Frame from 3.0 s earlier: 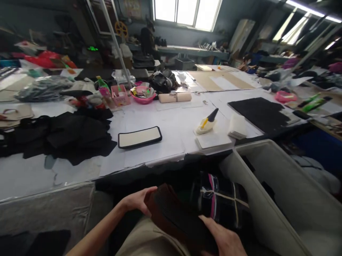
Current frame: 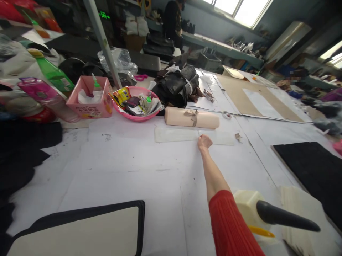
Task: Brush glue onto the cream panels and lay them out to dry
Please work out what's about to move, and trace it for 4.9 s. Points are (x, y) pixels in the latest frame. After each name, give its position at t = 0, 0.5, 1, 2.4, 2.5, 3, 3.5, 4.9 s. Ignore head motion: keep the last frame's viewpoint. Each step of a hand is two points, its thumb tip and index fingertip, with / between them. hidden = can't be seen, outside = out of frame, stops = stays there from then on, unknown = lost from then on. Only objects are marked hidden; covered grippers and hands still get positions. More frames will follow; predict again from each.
cream panel: (218, 138) (217, 137) (227, 153) hidden hidden hidden hidden hidden
right hand: (201, 137)/(201, 138) (203, 136)/(203, 136) (234, 155)/(233, 155) unknown

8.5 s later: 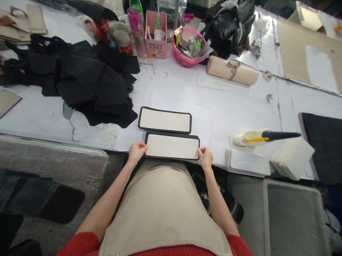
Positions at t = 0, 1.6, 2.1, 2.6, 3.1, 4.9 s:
cream panel: (173, 147) (186, 142) (186, 142) (169, 149) (170, 145) (165, 120)
black rounded panel: (173, 147) (173, 147) (173, 147) (165, 148) (170, 146) (165, 120)
right hand: (199, 149)/(200, 151) (184, 151)/(191, 138) (187, 151)/(192, 138) (194, 151)/(200, 146) (197, 148)/(200, 142) (202, 81)/(201, 82)

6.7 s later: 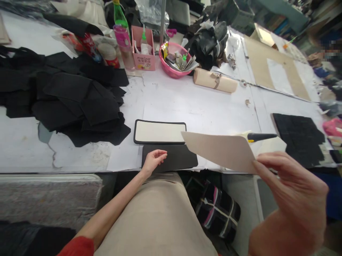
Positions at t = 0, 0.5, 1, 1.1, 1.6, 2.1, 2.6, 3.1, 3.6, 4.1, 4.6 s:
cream panel: (220, 150) (201, 177) (175, 161) (172, 160) (172, 160) stops
left hand: (167, 155)/(167, 153) (163, 159)/(161, 162) (149, 162)/(145, 165) (147, 162)/(144, 165) (146, 162)/(142, 164) (146, 161)/(142, 163) stops
right hand: (254, 163)/(255, 163) (244, 176)/(246, 172) (202, 161)/(203, 163) (199, 161)/(199, 163) (196, 158)/(195, 160) stops

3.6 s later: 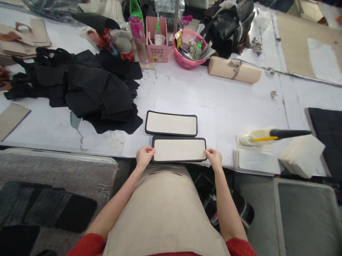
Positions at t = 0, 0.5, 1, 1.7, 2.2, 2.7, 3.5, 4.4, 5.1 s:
left hand: (155, 149)/(153, 151) (155, 150)/(153, 151) (155, 150)/(153, 151) (155, 149)/(153, 151) (155, 149)/(153, 151) (155, 148)/(150, 149) (170, 156)/(172, 143) (154, 153)/(153, 148) (158, 155)/(154, 153)
right hand: (206, 151)/(205, 153) (206, 151)/(205, 153) (205, 151)/(205, 153) (205, 151)/(205, 153) (206, 150)/(207, 154) (186, 150)/(189, 139) (193, 150)/(199, 139) (203, 150)/(208, 146) (207, 153)/(209, 149)

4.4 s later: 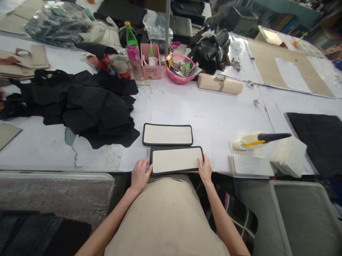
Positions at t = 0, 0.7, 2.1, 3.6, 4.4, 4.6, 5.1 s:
cream panel: (177, 159) (176, 162) (167, 135) stops
cream panel: hidden hidden (255, 164) (261, 180) (215, 185) (201, 172) (179, 161)
black rounded panel: (177, 159) (176, 162) (167, 135) stops
left hand: (151, 165)/(151, 160) (156, 167)/(152, 165) (170, 145)/(170, 139) (179, 166)/(180, 164) (175, 162)/(173, 164) (168, 163)/(165, 166) (156, 160)/(153, 163)
right hand: (200, 158)/(203, 154) (203, 161)/(205, 157) (238, 163)/(236, 165) (290, 201)/(291, 201) (261, 200)/(264, 201) (243, 181)/(244, 181) (208, 159)/(207, 161)

